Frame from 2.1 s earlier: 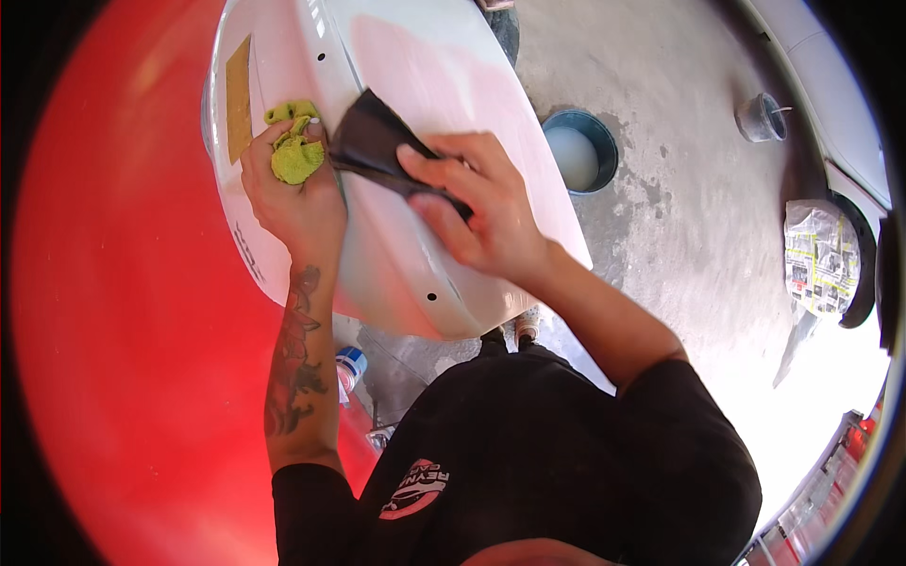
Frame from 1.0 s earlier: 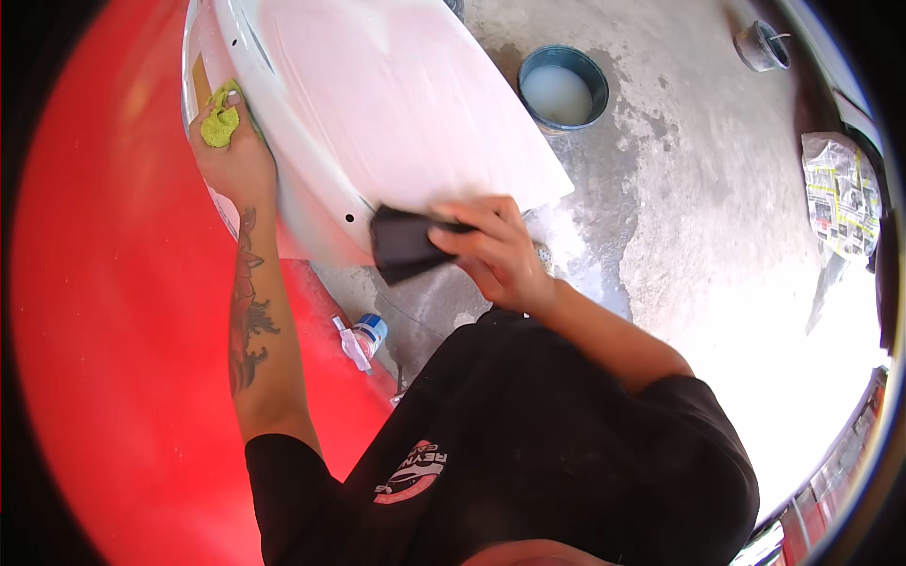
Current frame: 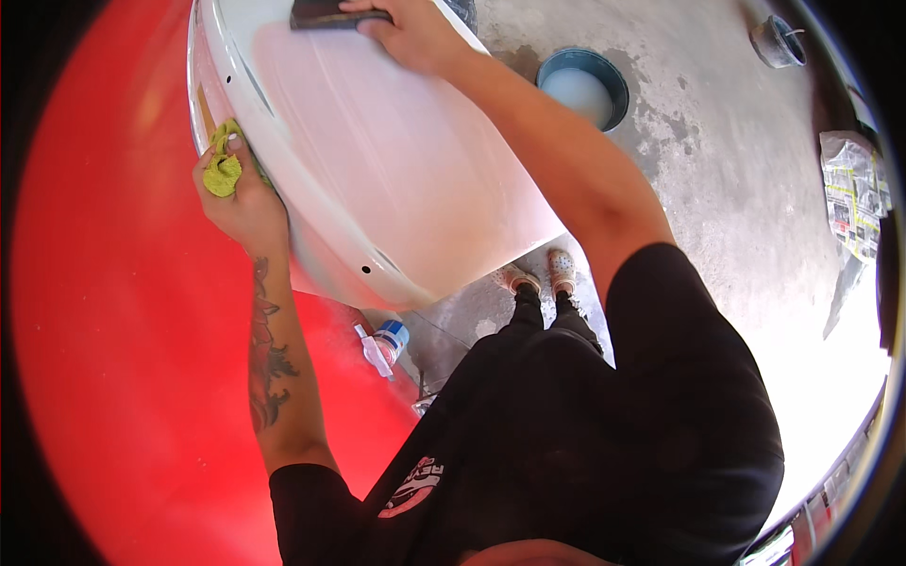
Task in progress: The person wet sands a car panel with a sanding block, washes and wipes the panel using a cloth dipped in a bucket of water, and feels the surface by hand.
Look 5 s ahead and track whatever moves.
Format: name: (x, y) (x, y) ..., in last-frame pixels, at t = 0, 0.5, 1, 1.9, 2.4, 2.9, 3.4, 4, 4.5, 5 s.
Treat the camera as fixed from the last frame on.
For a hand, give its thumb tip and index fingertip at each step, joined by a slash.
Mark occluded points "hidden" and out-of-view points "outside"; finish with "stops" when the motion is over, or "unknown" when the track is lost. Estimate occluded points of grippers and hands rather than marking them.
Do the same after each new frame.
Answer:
black sanding block with sandpaper: (333, 13) (400, 7) (396, 2) (386, 16) (462, 223) (533, 217) (504, 109) (445, 35) (517, 199) (551, 185)
yellow-green cloth: (222, 163) (218, 167) (220, 170) (221, 173) (215, 175) (215, 174) (210, 173) (208, 172) (201, 155) (208, 141)
left hand: (232, 134)/(226, 138) (234, 140)/(226, 145) (232, 143)/(225, 147) (235, 142)/(229, 147) (232, 143)/(229, 147) (231, 144)/(228, 147) (227, 142)/(236, 141) (227, 139)/(236, 132) (219, 131)/(215, 133) (233, 116)/(216, 129)
right hand: (366, 27)/(349, 10) (425, 14)/outside (417, 16)/outside (406, 39)/(402, 18) (499, 253)/(482, 227) (553, 247)/(544, 218) (534, 138)/(521, 112) (467, 43)/(459, 23) (532, 233)/(532, 207) (551, 221)/(560, 197)

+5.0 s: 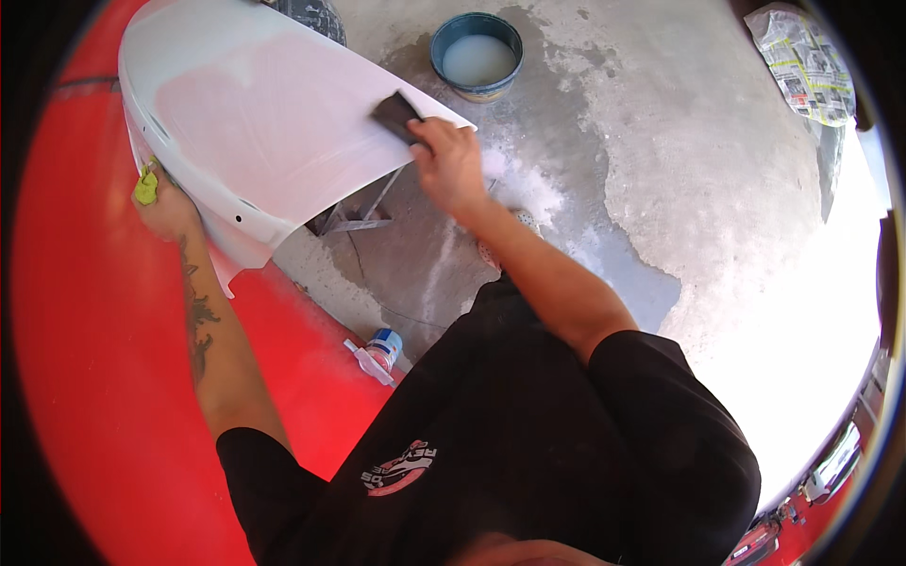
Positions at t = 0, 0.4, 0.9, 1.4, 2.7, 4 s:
black sanding block with sandpaper: (402, 119) (520, 112) (715, 151) (716, 99) (728, 94) (724, 73)
yellow-green cloth: (146, 184) (151, 180) (205, 264) (524, 165) (436, 37) (272, 181)
left hand: (156, 160)/(151, 176) (157, 159)/(151, 170) (203, 242)/(199, 253) (517, 150)/(516, 154) (440, 39)/(422, 41) (280, 213)/(262, 173)
right hand: (417, 150)/(415, 126) (527, 126)/(529, 114) (724, 144)/(716, 142) (719, 92)/(709, 87) (723, 85)/(720, 87) (723, 70)/(713, 62)

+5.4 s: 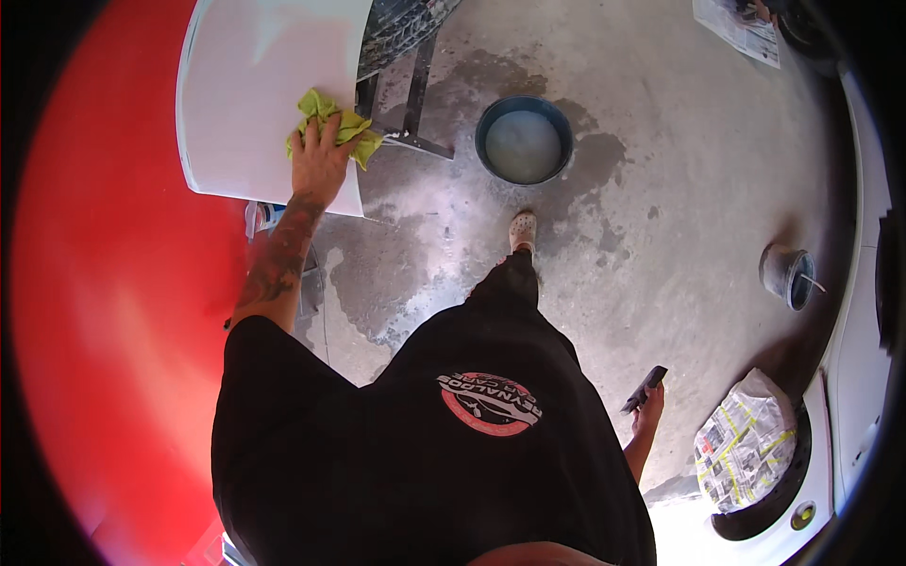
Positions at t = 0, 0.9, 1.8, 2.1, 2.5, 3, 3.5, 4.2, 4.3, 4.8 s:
black sanding block with sandpaper: (644, 389) (700, 245) (724, 11) outside outside outside outside outside outside hidden
yellow-green cloth: (337, 127) (424, 222) (476, 123) (529, 112) (553, 53) outside outside outside outside outside
left hand: (341, 145)/(357, 128) (423, 226)/(405, 215) (492, 85)/(483, 104) (518, 101)/(514, 109) (554, 47)/(550, 61) outside outside outside outside unknown
right hand: (647, 389)/(656, 377) (702, 246)/(709, 228) (722, 7)/(719, 6) outside outside outside outside outside outside unknown

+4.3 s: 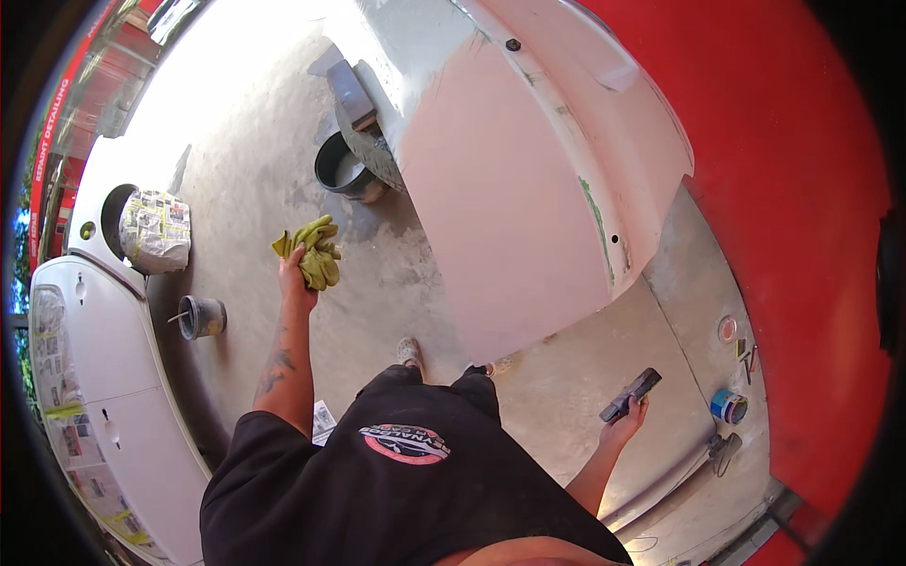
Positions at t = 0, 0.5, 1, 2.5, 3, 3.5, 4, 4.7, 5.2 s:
black sanding block with sandpaper: (630, 396) (461, 273) (513, 85) (586, 47) (581, 38) (595, 47) (597, 45) (587, 38) (605, 50)
yellow-green cloth: (311, 252) (301, 206) (466, 80) (458, 31) stops
left hand: (302, 244)/(300, 239) (284, 200)/(289, 179) (357, 97)/(376, 20) outside outside outside/(344, 6) (360, 1)/(348, 10) (383, 22)/(362, 22) (355, 6)/(343, 19)
right hand: (631, 398)/(641, 388) (467, 306)/(476, 248) (512, 111)/(505, 72) (556, 43)/(623, 42) (556, 40)/(610, 33) (566, 42)/(629, 46) (567, 42)/(632, 43) (559, 40)/(619, 33) (577, 44)/(638, 50)

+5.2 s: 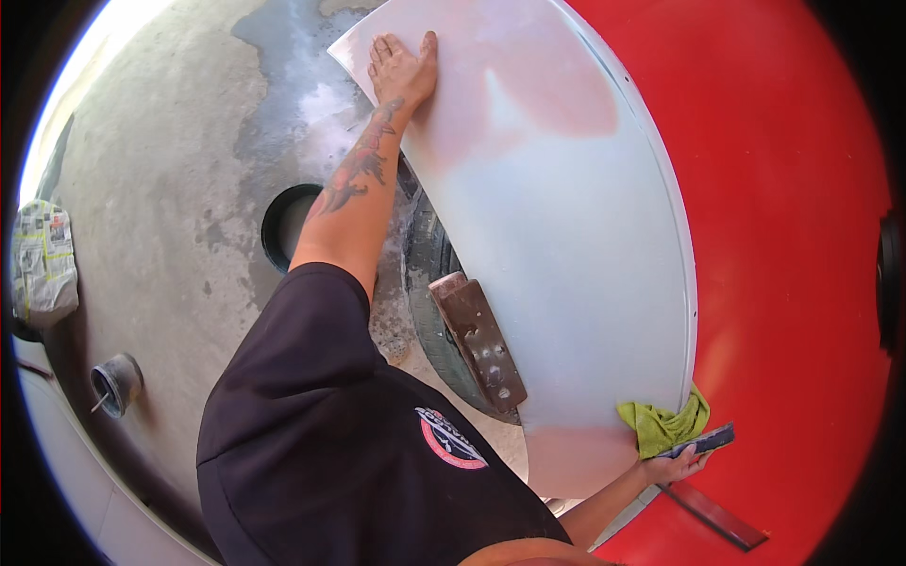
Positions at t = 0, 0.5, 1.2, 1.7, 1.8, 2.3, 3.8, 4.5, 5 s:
left hand: (431, 37)/(381, 35) (380, 24)/(340, 35) (450, 87)/(395, 73) (498, 149)/(441, 118) (528, 182)/(472, 140) (478, 28)/(424, 14) (499, 176)/(454, 123) outside (516, 76)/(468, 33)

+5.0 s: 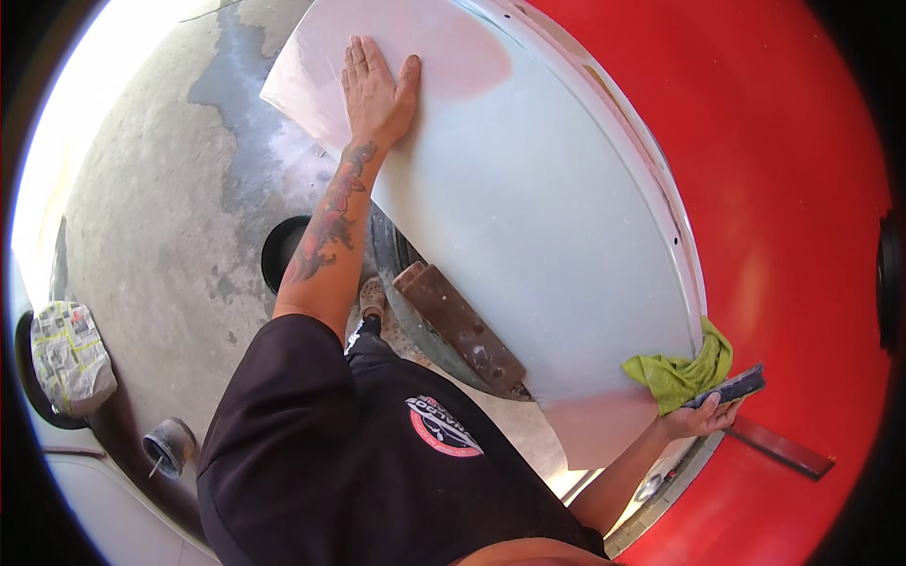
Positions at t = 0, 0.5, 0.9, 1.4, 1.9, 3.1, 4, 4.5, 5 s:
black sanding block with sandpaper: (726, 388) (727, 388) (727, 392) (725, 391) (684, 347) (572, 521) (542, 520) (539, 490) (536, 481)
yellow-green cloth: (682, 371) (682, 371) (682, 371) (682, 371) (630, 295) (276, 80) (274, 94) (312, 34) (455, 51)
left hand: (416, 59)/(363, 37) (417, 121)/(362, 85) (304, 41)/(277, 57) (387, 83)/(338, 72) (637, 387)/(680, 356) (276, 71)/(274, 57) (282, 70)/(269, 56) (320, 2)/outside (485, 65)/(452, 8)
right hand: (718, 395)/(740, 392) (718, 394)/(738, 391) (718, 398)/(739, 394) (719, 394)/(740, 394) (688, 369)/(702, 341) (572, 518)/(576, 521) (541, 519)/(543, 522) (540, 489)/(543, 490) (539, 477)/(540, 478)

